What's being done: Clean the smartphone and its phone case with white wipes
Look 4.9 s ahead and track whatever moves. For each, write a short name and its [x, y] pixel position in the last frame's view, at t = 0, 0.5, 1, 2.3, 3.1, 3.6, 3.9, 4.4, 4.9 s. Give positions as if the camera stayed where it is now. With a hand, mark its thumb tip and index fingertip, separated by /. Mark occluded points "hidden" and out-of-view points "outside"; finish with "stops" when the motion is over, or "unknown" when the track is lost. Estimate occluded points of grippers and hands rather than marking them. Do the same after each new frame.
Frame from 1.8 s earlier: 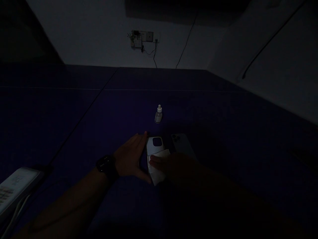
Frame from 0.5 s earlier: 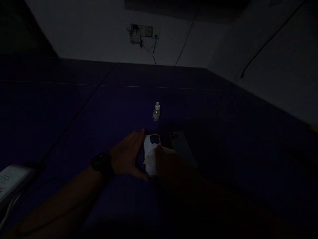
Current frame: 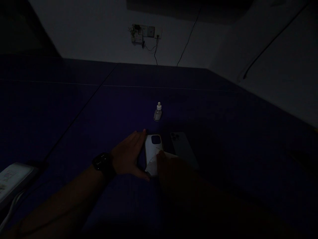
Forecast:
white wipe: [157, 163] [155, 156] [158, 164] hidden [161, 168] [159, 166] [158, 166] [157, 168] [158, 170]

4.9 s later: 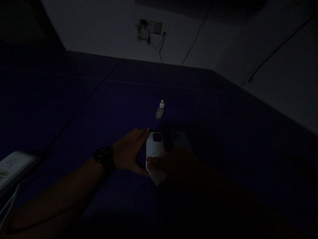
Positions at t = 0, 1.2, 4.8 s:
white wipe: [157, 167] [157, 171] [159, 152]
left hand: [148, 177]/[152, 130] [148, 177]/[152, 130] [145, 162]/[140, 142]
right hand: [161, 170]/[149, 161] [164, 175]/[151, 171] [157, 152]/[154, 153]

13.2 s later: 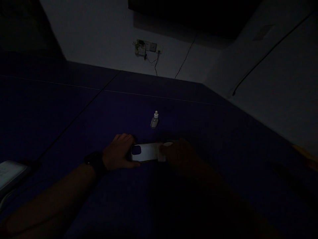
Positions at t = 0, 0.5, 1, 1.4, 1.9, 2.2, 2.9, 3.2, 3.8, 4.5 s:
white phone case: [147, 152] [147, 152] [146, 153] [147, 153] [146, 147] [144, 151] [145, 156] [140, 156] [140, 154] [138, 153]
white wipe: [162, 152] [150, 159] [151, 160] [154, 157] [163, 150] [157, 149] [153, 153] [152, 158] [151, 156] [146, 159]
left hand: [140, 167]/[136, 149] [140, 165]/[136, 148] [140, 169]/[135, 149] [140, 170]/[136, 149] [138, 161]/[137, 141] [142, 174]/[138, 146] [139, 197]/[151, 150] [134, 199]/[152, 150] [142, 189]/[145, 150] [134, 193]/[146, 145]
right hand: [165, 154]/[162, 153] [152, 161]/[144, 156] [150, 161]/[144, 161] [158, 160]/[146, 160] [168, 154]/[156, 154] [160, 160]/[149, 152] [160, 159]/[151, 158] [158, 163]/[150, 163] [157, 163]/[146, 151] [149, 166]/[140, 162]

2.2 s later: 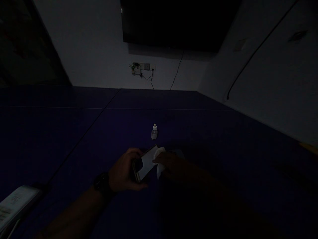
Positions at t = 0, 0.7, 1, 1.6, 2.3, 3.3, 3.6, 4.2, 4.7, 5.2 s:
white phone case: [146, 164] [148, 170] [143, 170] [143, 168] [141, 167] [142, 174] stops
white wipe: [160, 161] [156, 165] [155, 170] [154, 169] [150, 173] [153, 162] [152, 162] [152, 196] [153, 160] [153, 196]
left hand: [147, 188]/[141, 160] [146, 214]/[153, 163] [141, 217]/[154, 162] [148, 205]/[147, 164] [141, 210]/[148, 158] [139, 223]/[150, 158] [139, 224]/[151, 160] [142, 220]/[151, 164] stops
right hand: [164, 173]/[152, 165] [163, 171]/[155, 171] [162, 175]/[153, 176] [160, 176]/[148, 164] [153, 180]/[144, 176] [155, 169]/[146, 163] [152, 167]/[146, 164] [151, 210]/[144, 202] [154, 167]/[149, 164] [152, 205]/[147, 202]

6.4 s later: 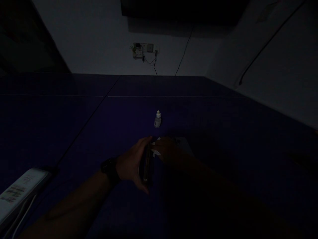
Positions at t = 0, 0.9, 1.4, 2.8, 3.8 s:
white wipe: [156, 149] [156, 150] [156, 157] [156, 162] [155, 172]
right hand: [157, 153]/[149, 150] [157, 153]/[150, 152] [157, 160]/[150, 159] [155, 166]/[150, 164] [156, 175]/[152, 173]

